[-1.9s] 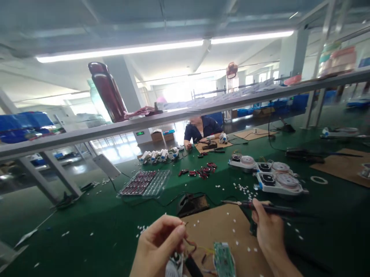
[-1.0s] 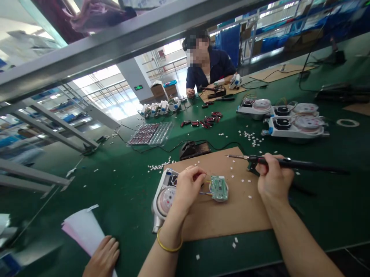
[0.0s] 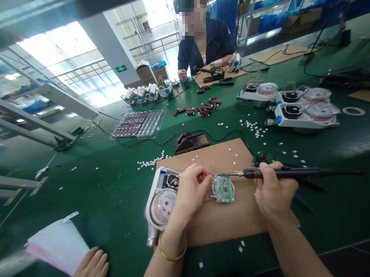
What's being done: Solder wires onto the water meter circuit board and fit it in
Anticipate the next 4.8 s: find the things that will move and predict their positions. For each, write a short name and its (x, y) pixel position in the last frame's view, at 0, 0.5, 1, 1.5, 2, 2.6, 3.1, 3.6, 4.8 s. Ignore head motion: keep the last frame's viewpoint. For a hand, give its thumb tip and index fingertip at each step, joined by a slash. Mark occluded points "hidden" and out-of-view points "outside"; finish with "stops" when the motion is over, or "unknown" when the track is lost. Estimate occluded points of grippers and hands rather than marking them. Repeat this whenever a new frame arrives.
black soldering iron: (275, 173) (274, 173) (274, 172) (274, 172) (273, 173) (282, 174) (286, 174) (293, 175) (279, 174)
left hand: (215, 179)/(213, 180) (215, 180)/(214, 180) (213, 177)/(212, 180) (209, 177)/(211, 179) (209, 178)/(211, 180) (209, 178)/(210, 180) (209, 177)/(211, 179) (208, 173)/(213, 173) (210, 178)/(211, 180)
right hand: (259, 162)/(267, 179) (258, 163)/(264, 179) (257, 162)/(262, 178) (256, 162)/(262, 178) (257, 163)/(263, 179) (267, 162)/(272, 177) (269, 162)/(275, 177) (273, 161)/(279, 176) (261, 164)/(265, 178)

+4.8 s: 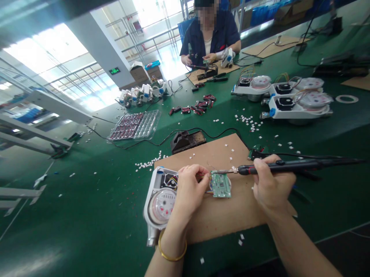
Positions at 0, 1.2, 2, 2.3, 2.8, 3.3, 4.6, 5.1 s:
black soldering iron: (271, 167) (268, 167) (277, 157) (244, 113) (193, 118) (193, 126) stops
white water meter: (161, 202) (161, 202) (161, 202) (161, 202) (161, 202) (161, 202) (145, 211) (106, 237)
green circuit board with wires: (221, 184) (221, 184) (221, 184) (221, 184) (221, 184) (221, 184) (165, 196) (147, 208)
left hand: (207, 175)/(208, 177) (207, 175)/(207, 177) (206, 176)/(208, 178) (206, 176)/(207, 178) (207, 178)/(208, 178) (176, 163)/(181, 161) (138, 188)/(133, 190) (118, 246)/(108, 224)
right hand: (255, 158)/(260, 172) (252, 158)/(256, 171) (262, 145)/(268, 153) (225, 112)/(229, 123) (182, 128)/(188, 130) (224, 178)/(219, 151) (173, 207)/(153, 183) (156, 220)/(127, 199)

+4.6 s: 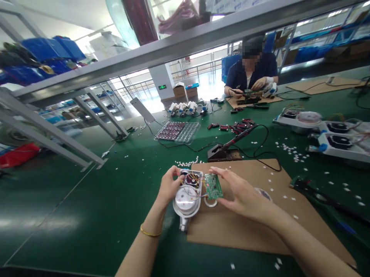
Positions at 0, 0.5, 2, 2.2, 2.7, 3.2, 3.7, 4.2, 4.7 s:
white water meter: (188, 195) (180, 194) (186, 199) (186, 199) (186, 199) (184, 199) stops
green circuit board with wires: (213, 185) (203, 187) (169, 172) (171, 172) (180, 176) (176, 170) (174, 175) (176, 174) (171, 170)
left hand: (184, 176)/(179, 177) (187, 203)/(179, 187) (168, 180)/(169, 187) (170, 181)/(173, 187) (169, 186)/(168, 192) (172, 185)/(166, 183) (167, 181)/(172, 171) (174, 177)/(174, 175) (167, 179)/(169, 177)
right hand: (218, 197)/(211, 170) (209, 198)/(198, 173) (186, 171)/(184, 168) (187, 175)/(188, 163) (194, 178)/(190, 168) (193, 180)/(190, 168) (193, 179)/(188, 171) (193, 179)/(187, 173) (192, 179)/(187, 173)

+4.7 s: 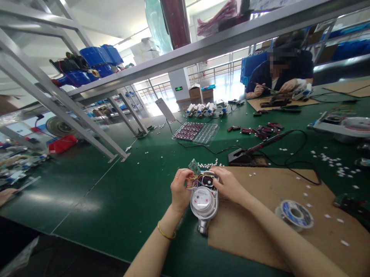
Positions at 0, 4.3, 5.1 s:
white water meter: (204, 199) (103, 172) (103, 172)
green circuit board with wires: hidden (228, 215) (296, 207)
right hand: (213, 179)/(208, 173) (250, 253)/(237, 238) (306, 216)/(300, 198)

